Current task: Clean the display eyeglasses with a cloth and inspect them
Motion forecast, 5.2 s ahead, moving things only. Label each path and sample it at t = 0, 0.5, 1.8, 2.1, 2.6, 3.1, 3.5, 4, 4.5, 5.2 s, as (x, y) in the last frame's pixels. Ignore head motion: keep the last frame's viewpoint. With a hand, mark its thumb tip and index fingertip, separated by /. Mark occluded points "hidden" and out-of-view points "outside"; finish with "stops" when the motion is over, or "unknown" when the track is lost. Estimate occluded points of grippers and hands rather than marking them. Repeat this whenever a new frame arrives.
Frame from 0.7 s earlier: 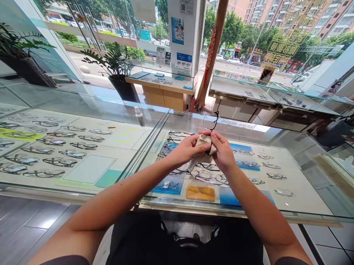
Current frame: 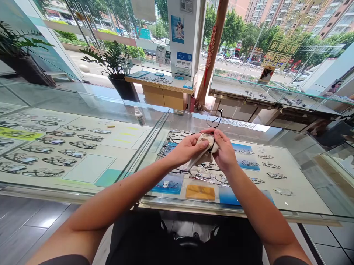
black thin-framed eyeglasses: (213, 131) (211, 131) (211, 133) (213, 132) (210, 133) (210, 132) (221, 128) (225, 126) (221, 128) (224, 127)
beige cleaning cloth: (204, 146) (202, 146) (194, 155) (202, 145) (193, 156) (196, 146) (191, 138) (149, 126) (187, 128) (207, 137)
left hand: (211, 142)/(211, 145) (212, 146)/(211, 142) (206, 135)/(211, 139) (209, 145)/(212, 141) (205, 133)/(210, 138) (209, 139)/(211, 135) (191, 118)/(190, 129) (156, 112)/(154, 112) (190, 122)/(187, 119) (211, 141)/(204, 146)
right hand: (214, 130)/(206, 132) (211, 132)/(203, 133) (210, 135)/(208, 134) (213, 132)/(210, 133) (208, 135)/(206, 134) (209, 134)/(206, 133) (220, 129)/(217, 129) (225, 127)/(222, 129) (218, 129)/(215, 130) (215, 132)/(213, 132)

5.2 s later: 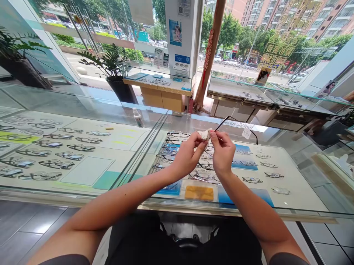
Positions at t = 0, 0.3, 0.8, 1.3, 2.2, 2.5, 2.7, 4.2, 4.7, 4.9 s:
black thin-framed eyeglasses: (220, 128) (222, 129) (225, 127) (221, 129) (233, 116) (230, 120) (231, 118) (210, 85) stops
beige cleaning cloth: (204, 138) (206, 147) (160, 130) (146, 142) (126, 143) stops
left hand: (208, 142)/(201, 147) (207, 140)/(199, 143) (166, 117)/(164, 117) (157, 132)/(150, 132) (218, 126)/(223, 91) (217, 128)/(219, 99) (217, 127)/(217, 96) (200, 93)/(187, 73) (202, 95)/(188, 79) (201, 95)/(188, 78)
right hand: (212, 132)/(210, 132) (220, 129)/(219, 129) (224, 126)/(221, 128) (222, 131)/(220, 135) (234, 118)/(236, 126) (231, 121)/(232, 128) (233, 114)/(231, 123) (225, 99)/(237, 87) (225, 100)/(235, 88) (226, 100)/(234, 88)

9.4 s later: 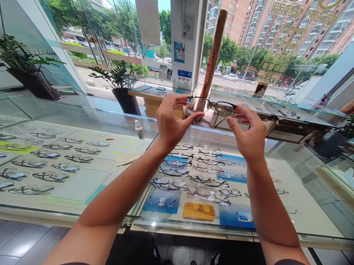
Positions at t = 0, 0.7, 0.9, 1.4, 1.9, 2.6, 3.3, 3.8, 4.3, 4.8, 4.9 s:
black thin-framed eyeglasses: (211, 105) (212, 105) (212, 105) (213, 103) (209, 102) (210, 106) (210, 105) (211, 108) (222, 131) (227, 138) (225, 134)
left hand: (204, 116)/(189, 99) (204, 115)/(190, 100) (204, 116)/(190, 100) (205, 115)/(188, 94) (204, 114)/(184, 90) (204, 114)/(184, 88) (204, 117)/(187, 89) (206, 119)/(193, 90) (216, 138)/(215, 108) (219, 145)/(220, 114) (218, 142)/(218, 111)
right hand: (226, 118)/(234, 106) (228, 117)/(235, 106) (229, 117)/(235, 106) (226, 118)/(236, 102) (225, 120)/(236, 100) (239, 112)/(236, 104) (239, 111)/(234, 106) (236, 114)/(231, 109) (234, 116)/(225, 123) (234, 119)/(224, 125) (228, 125)/(224, 128)

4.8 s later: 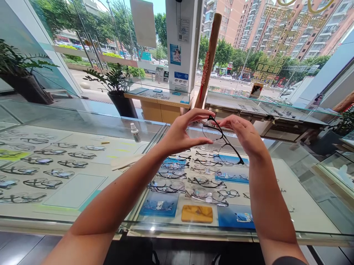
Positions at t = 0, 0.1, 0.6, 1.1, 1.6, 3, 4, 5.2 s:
black thin-framed eyeglasses: (222, 139) (220, 135) (218, 132) (214, 131) (215, 130) (182, 142) hidden hidden
white display drawer with glass front: hidden hidden hidden hidden hidden hidden (39, 237) outside
left hand: (214, 146)/(215, 115) (213, 144)/(212, 113) (212, 141)/(211, 112) (210, 140)/(210, 112) (209, 127)/(202, 104) (178, 140)/(180, 141) (63, 246)/(54, 251) outside
right hand: (228, 120)/(219, 126) (223, 126)/(219, 129) (222, 136)/(223, 139) (217, 135)/(218, 138) (217, 131)/(218, 133) (220, 126)/(226, 139) (204, 174)/(208, 178) (236, 161)/(234, 167)

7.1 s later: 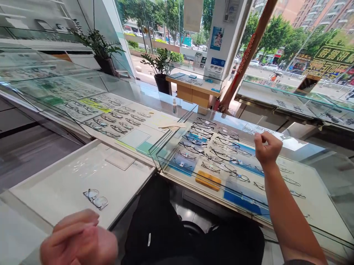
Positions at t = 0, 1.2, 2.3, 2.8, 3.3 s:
left hand: (100, 218)/(94, 226) (219, 163)/(218, 163) (141, 154)/(139, 157) (150, 150)/(148, 153) (157, 147)/(155, 146)

